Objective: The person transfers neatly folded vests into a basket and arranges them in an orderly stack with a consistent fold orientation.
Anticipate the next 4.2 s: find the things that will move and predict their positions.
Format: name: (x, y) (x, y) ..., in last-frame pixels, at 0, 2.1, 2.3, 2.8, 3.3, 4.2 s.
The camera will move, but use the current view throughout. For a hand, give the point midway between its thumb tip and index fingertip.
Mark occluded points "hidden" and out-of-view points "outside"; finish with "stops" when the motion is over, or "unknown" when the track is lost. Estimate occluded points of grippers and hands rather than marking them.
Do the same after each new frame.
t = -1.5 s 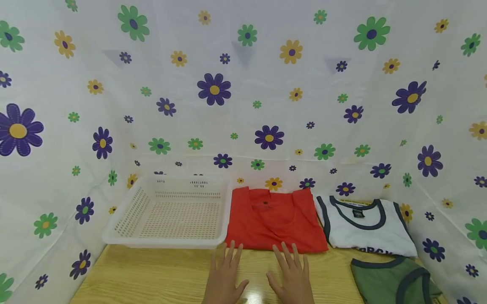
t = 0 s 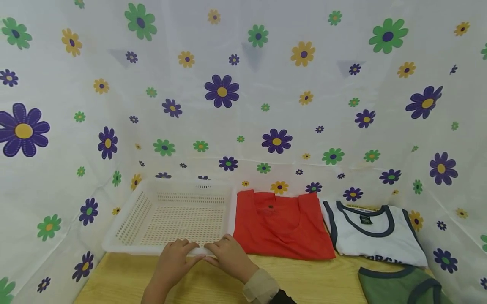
white plastic basket: (175, 220) (166, 256) stops
left hand: (197, 245) (207, 276) (221, 250) (258, 217) (267, 209) (242, 216)
right hand: (200, 246) (203, 283) (221, 259) (277, 216) (302, 200) (305, 210)

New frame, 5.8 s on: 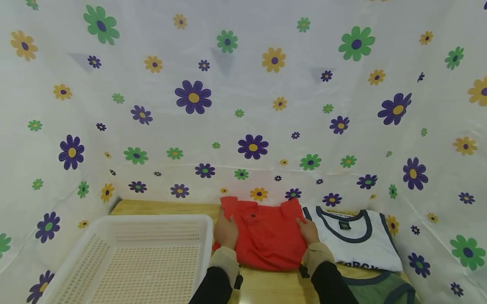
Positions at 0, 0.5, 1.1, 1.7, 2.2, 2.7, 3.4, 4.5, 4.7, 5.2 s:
folded red vest: (265, 234) (270, 232) (272, 236) (272, 235) (271, 224) (259, 214) (211, 222) (146, 258) (143, 261) (139, 266)
left hand: (221, 209) (224, 207) (225, 212) (227, 209) (224, 198) (207, 189) (158, 194) (93, 230) (89, 233) (88, 238)
right hand: (288, 213) (295, 208) (295, 213) (295, 211) (296, 200) (287, 190) (250, 194) (193, 218) (190, 221) (184, 223)

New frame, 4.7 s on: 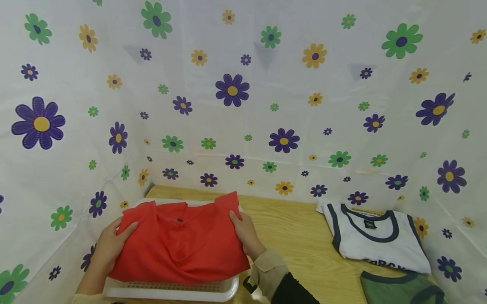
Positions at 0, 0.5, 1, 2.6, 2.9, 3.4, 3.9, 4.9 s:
folded red vest: (182, 241) (178, 246) (177, 248) (180, 257) (179, 256) (179, 252) stops
left hand: (134, 213) (132, 217) (135, 221) (140, 230) (179, 228) (197, 231) (207, 264) (255, 237)
right hand: (223, 208) (217, 211) (214, 218) (218, 223) (214, 228) (216, 236) (210, 234) (275, 211)

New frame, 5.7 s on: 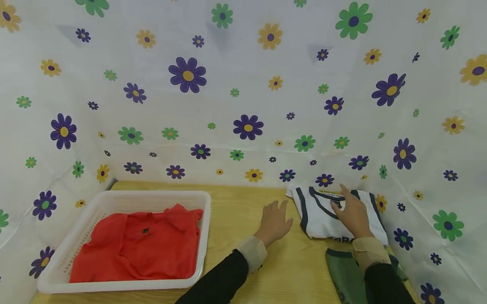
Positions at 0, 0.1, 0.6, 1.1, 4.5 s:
white vest with dark trim: (339, 215) (339, 215) (337, 217) (336, 217) (320, 206)
left hand: (279, 206) (281, 207) (287, 213) (294, 212) (278, 192)
right hand: (323, 192) (333, 192) (350, 205) (356, 208) unknown

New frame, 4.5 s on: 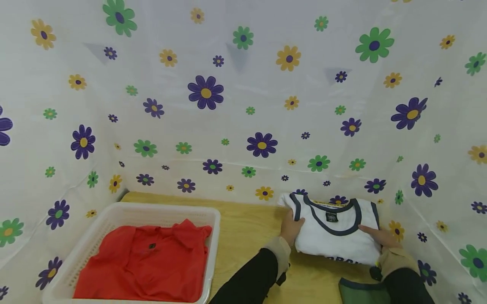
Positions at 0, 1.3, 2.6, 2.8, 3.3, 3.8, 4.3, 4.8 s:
white vest with dark trim: (335, 228) (293, 207) (188, 231) (176, 237) (160, 247) (156, 254) stops
left hand: (289, 210) (245, 184) (141, 210) (131, 217) (116, 227) (116, 230) (116, 236) (113, 242)

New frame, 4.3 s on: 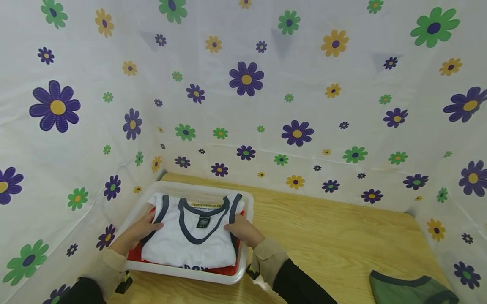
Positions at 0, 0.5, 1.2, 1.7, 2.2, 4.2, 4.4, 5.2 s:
green vest with dark trim: (412, 291) (412, 291) (412, 291) (412, 291) (412, 291) (403, 293) (396, 289) (396, 284)
left hand: (159, 212) (156, 218) (166, 208) (242, 208) (321, 231) outside (376, 303) (365, 291)
right hand: (221, 219) (228, 211) (240, 207) (293, 205) (369, 216) unknown

